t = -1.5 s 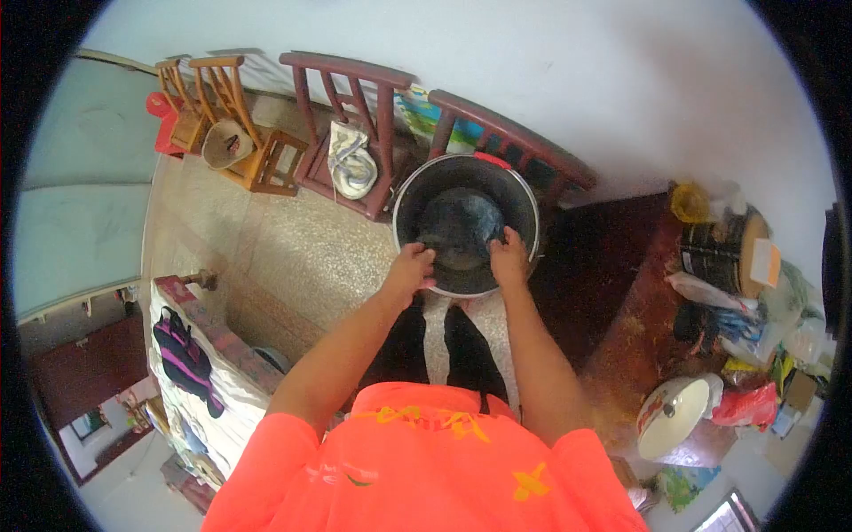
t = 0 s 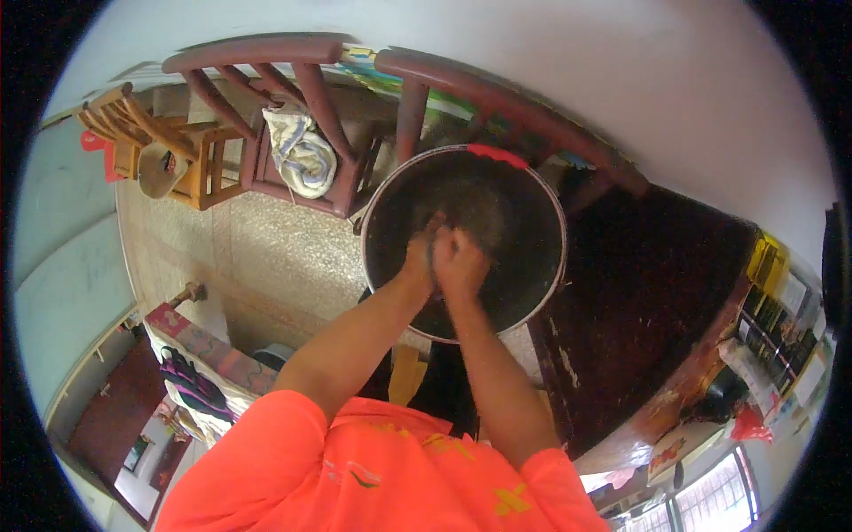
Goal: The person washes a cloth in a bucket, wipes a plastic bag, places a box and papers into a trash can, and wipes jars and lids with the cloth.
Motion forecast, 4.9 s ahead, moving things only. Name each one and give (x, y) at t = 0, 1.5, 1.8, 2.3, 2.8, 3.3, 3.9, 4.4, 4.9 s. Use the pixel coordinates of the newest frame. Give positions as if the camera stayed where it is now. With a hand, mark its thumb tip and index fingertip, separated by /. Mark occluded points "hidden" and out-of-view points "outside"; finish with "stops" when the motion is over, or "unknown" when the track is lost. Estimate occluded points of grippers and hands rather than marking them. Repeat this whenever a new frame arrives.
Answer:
blue-grey cloth: (434, 253) (451, 238) (463, 240) (455, 277) (479, 305) (460, 277) (439, 307) (411, 345) (521, 520)
left hand: (445, 220)/(458, 227) (438, 221)/(437, 221) (456, 226)/(451, 234) (447, 227)/(475, 258) (458, 277)/(502, 282) (480, 299)/(477, 289) (445, 266)/(431, 232) (392, 358)/(411, 308) outside/(544, 508)
right hand: (438, 231)/(449, 237) (469, 218)/(481, 215) (482, 225)/(485, 217) (481, 267)/(476, 246) (515, 241)/(485, 209) (453, 224)/(450, 204) (452, 197)/(456, 200) (497, 330)/(464, 314) (521, 521)/(552, 488)

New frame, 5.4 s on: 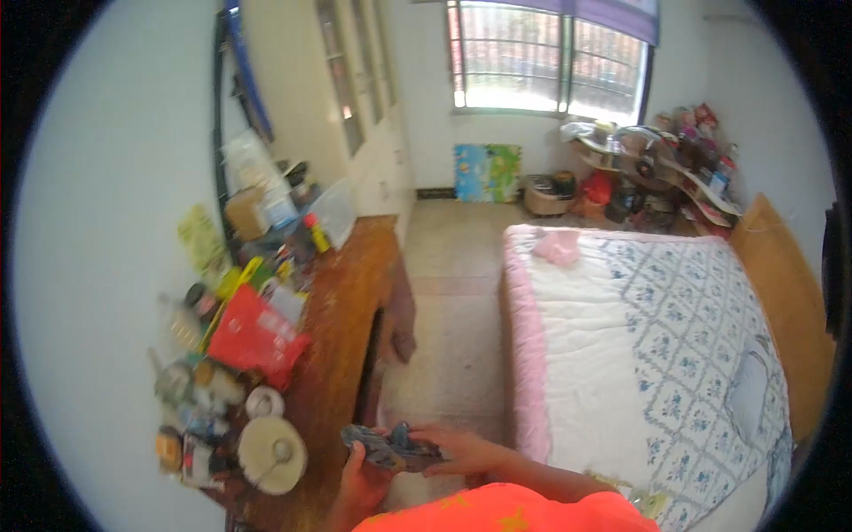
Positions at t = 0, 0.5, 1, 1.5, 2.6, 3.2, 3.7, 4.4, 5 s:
blue-grey cloth: (391, 448) (458, 275) (489, 186) (478, 149) (567, 153) (599, 158) (614, 160) (625, 162) (626, 158)
small clear plastic wrapper: hidden hidden hidden hidden (623, 152) (623, 152) (623, 152) (623, 152) (603, 126)
left hand: (351, 440)/(380, 432) (419, 286)/(434, 288) (455, 219)/(456, 219) (474, 151)/(478, 151) (526, 144)/(527, 146) (562, 144)/(563, 145) (576, 136)/(578, 137) (611, 149)/(621, 152) (595, 128)/(593, 128)
right hand: (428, 474)/(409, 437) (471, 273)/(466, 275) (482, 190)/(479, 187) (488, 163)/(479, 165) (561, 161)/(564, 160) (596, 168)/(602, 169) (606, 168)/(615, 168) (615, 168)/(622, 166) (616, 163)/(620, 161)

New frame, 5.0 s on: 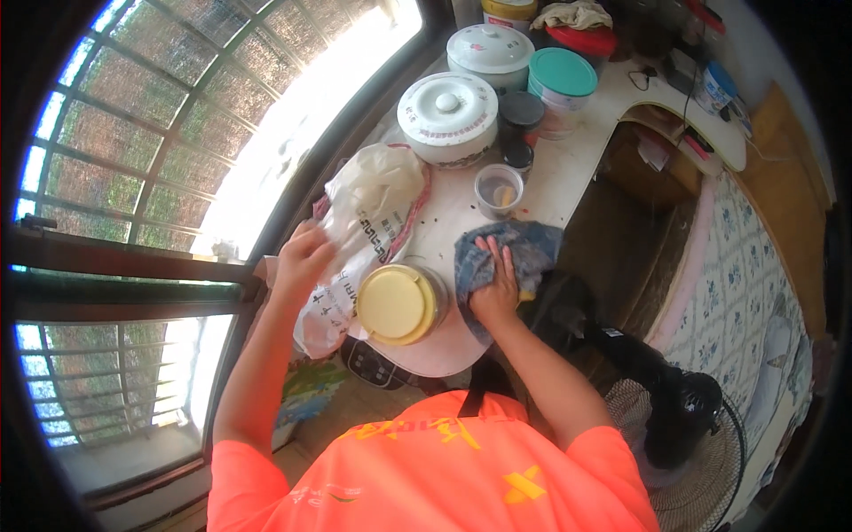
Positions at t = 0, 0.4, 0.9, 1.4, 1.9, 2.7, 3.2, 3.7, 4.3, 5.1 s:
blue-grey cloth: (503, 263) (469, 244) (548, 208) (503, 250) (473, 262) (468, 266) (455, 289) (455, 289) (463, 270) (465, 282)
small clear plastic wrapper: (346, 243) (319, 361) (342, 391) (376, 378) hidden hidden hidden hidden hidden hidden
beige translucent plastic bag: (381, 178) (381, 178) (381, 178) (381, 178) (381, 178) (381, 178) (350, 181) (328, 202) (304, 259) (289, 273)
white printed MRI bag: (343, 277) (343, 277) (343, 277) (343, 277) (343, 277) (349, 263) (338, 269) (340, 284) (353, 244) (339, 260)
left hand: (331, 248)/(325, 254) (317, 368)/(316, 352) (332, 380)/(338, 386) (381, 368)/(373, 349) (334, 298)/(307, 274) (328, 288)/(317, 282) (321, 281)/(307, 274) (308, 221)/(307, 216) (345, 318)/(317, 279) (327, 342)/(305, 323)
right hand: (471, 271)/(475, 247) (455, 261)/(450, 254) (547, 205)/(554, 196) (513, 259)/(516, 251) (488, 268)/(483, 252) (485, 262)/(481, 246) (365, 199)/(368, 194) (355, 244)/(345, 238) (479, 300)/(468, 258) (410, 334)/(383, 257)

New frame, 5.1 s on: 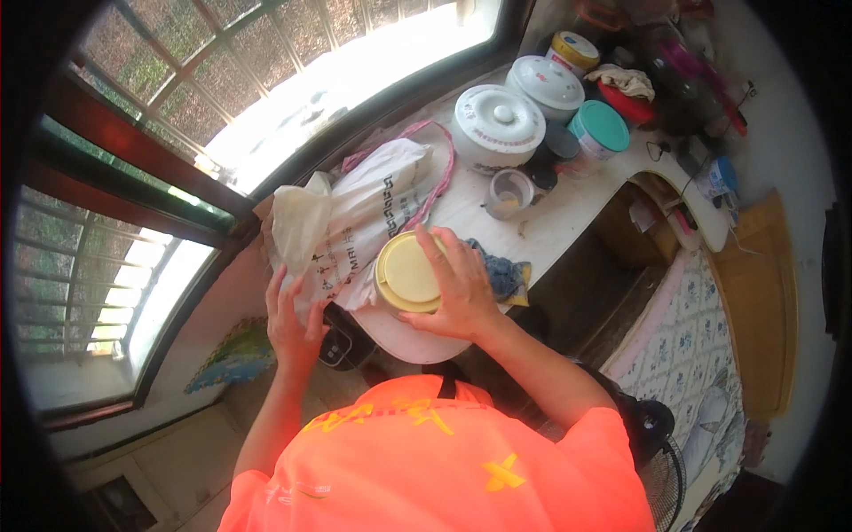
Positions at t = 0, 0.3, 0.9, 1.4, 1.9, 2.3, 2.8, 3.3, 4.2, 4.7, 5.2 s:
blue-grey cloth: (501, 275) (501, 275) (501, 275) (501, 275) (467, 268) (466, 264) (470, 266) (476, 268) stops
jar with yellow lid: (411, 273) (497, 232) (586, 199) stops
beige translucent plastic bag: (298, 219) (298, 219) (298, 219) (319, 185) (324, 172) (325, 200) (284, 217) (327, 255) (330, 272) (333, 291) (337, 280)
white printed MRI bag: (362, 219) (362, 219) (362, 219) (364, 221) (362, 219) (347, 232) (266, 233) (266, 233) (323, 255) (311, 283) (322, 285)
long pink plastic strip: (445, 176) (445, 176) (445, 176) (445, 176) (445, 176) (445, 176) (445, 176) (431, 187) (436, 191) (413, 217) (296, 267)
left hand: (315, 303)/(300, 277) (325, 320)/(316, 303) (313, 309)/(300, 294) (345, 254)/(319, 202) (348, 244)/(330, 197) (359, 267)/(337, 224) (276, 258)/(272, 265) (376, 306)/(364, 303) (327, 289)/(325, 286) (333, 303)/(333, 296) (338, 296)/(335, 290)
right hand: (413, 312)/(422, 228) (492, 253)/(538, 160) (578, 197)/(626, 165) (542, 204)/(561, 177) (478, 278)/(479, 259) (460, 285)/(470, 251) (466, 285)/(474, 251) (400, 281)/(414, 262) (380, 267)/(404, 250) (424, 276)/(427, 266) (356, 347)/(351, 335)

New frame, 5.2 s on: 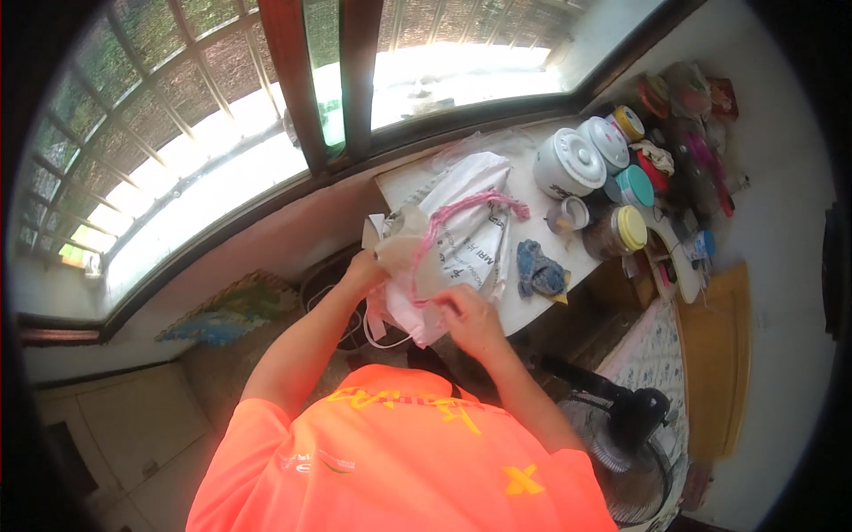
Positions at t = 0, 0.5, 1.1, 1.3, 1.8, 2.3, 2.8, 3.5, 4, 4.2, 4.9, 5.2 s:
beige translucent plastic bag: (403, 250) (388, 255) (375, 282) (371, 296) (368, 296) (375, 294) (371, 312) (421, 281) (458, 249) (448, 245) stops
white printed MRI bag: (459, 239) (462, 241) (443, 244) (435, 256) (435, 264) (439, 265) (432, 285) (475, 261) (463, 282) (464, 270) stops
long pink plastic strip: (446, 215) (469, 200) stops
clear plastic bag with red print: (459, 149) (459, 149) (459, 149) (459, 149) (445, 178) (490, 132) (321, 247) (363, 198) (379, 173) (381, 142) (352, 293) (367, 342)
left hand: (395, 267)/(386, 262) (371, 262)/(367, 255) (374, 282)/(369, 276) (369, 298)/(365, 289) (369, 309)/(357, 301) (377, 306)/(370, 294) (380, 301)/(371, 288) (409, 254)/(401, 246) (428, 223)/(419, 210) (381, 212)/(373, 206) (341, 297)/(343, 288) (382, 344)/(386, 329)
right hand: (441, 311)/(438, 299) (492, 229)/(505, 222) (448, 279)/(445, 273) (460, 266)/(465, 280) (479, 172)/(478, 163) (498, 161)/(486, 168) (371, 234)/(369, 230) (412, 197)/(410, 192) (418, 175)/(413, 168) (408, 157)/(404, 150) (367, 321)/(370, 295) (370, 403)/(381, 361)

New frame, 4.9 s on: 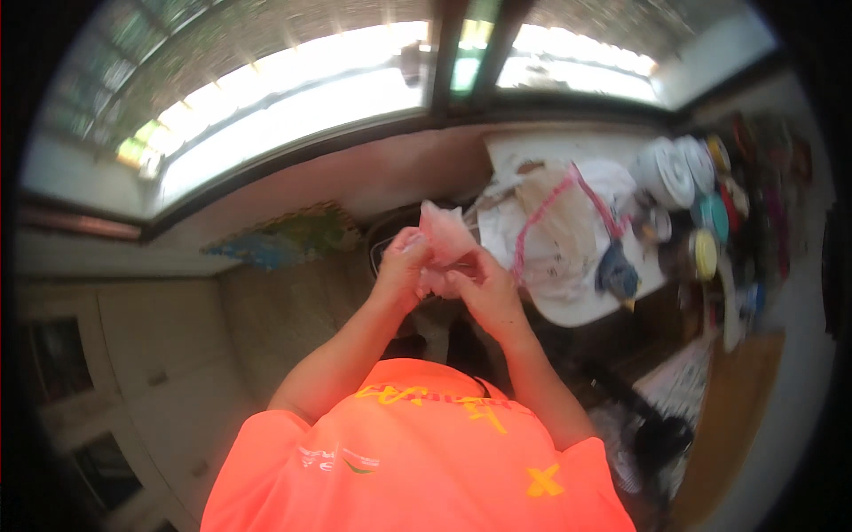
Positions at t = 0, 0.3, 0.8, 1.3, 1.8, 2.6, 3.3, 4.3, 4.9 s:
clear plastic bag with red print: (443, 242) (451, 299) (503, 434) (437, 498) outside outside outside outside outside
left hand: (430, 244)/(434, 235) (460, 302)/(467, 288) (499, 439)/(513, 431) (469, 488)/(443, 494) outside/(397, 527) outside outside outside outside
right hand: (456, 274)/(464, 248) (436, 359)/(466, 317) (487, 444)/(508, 438) (439, 504)/(451, 506) outside outside outside outside outside

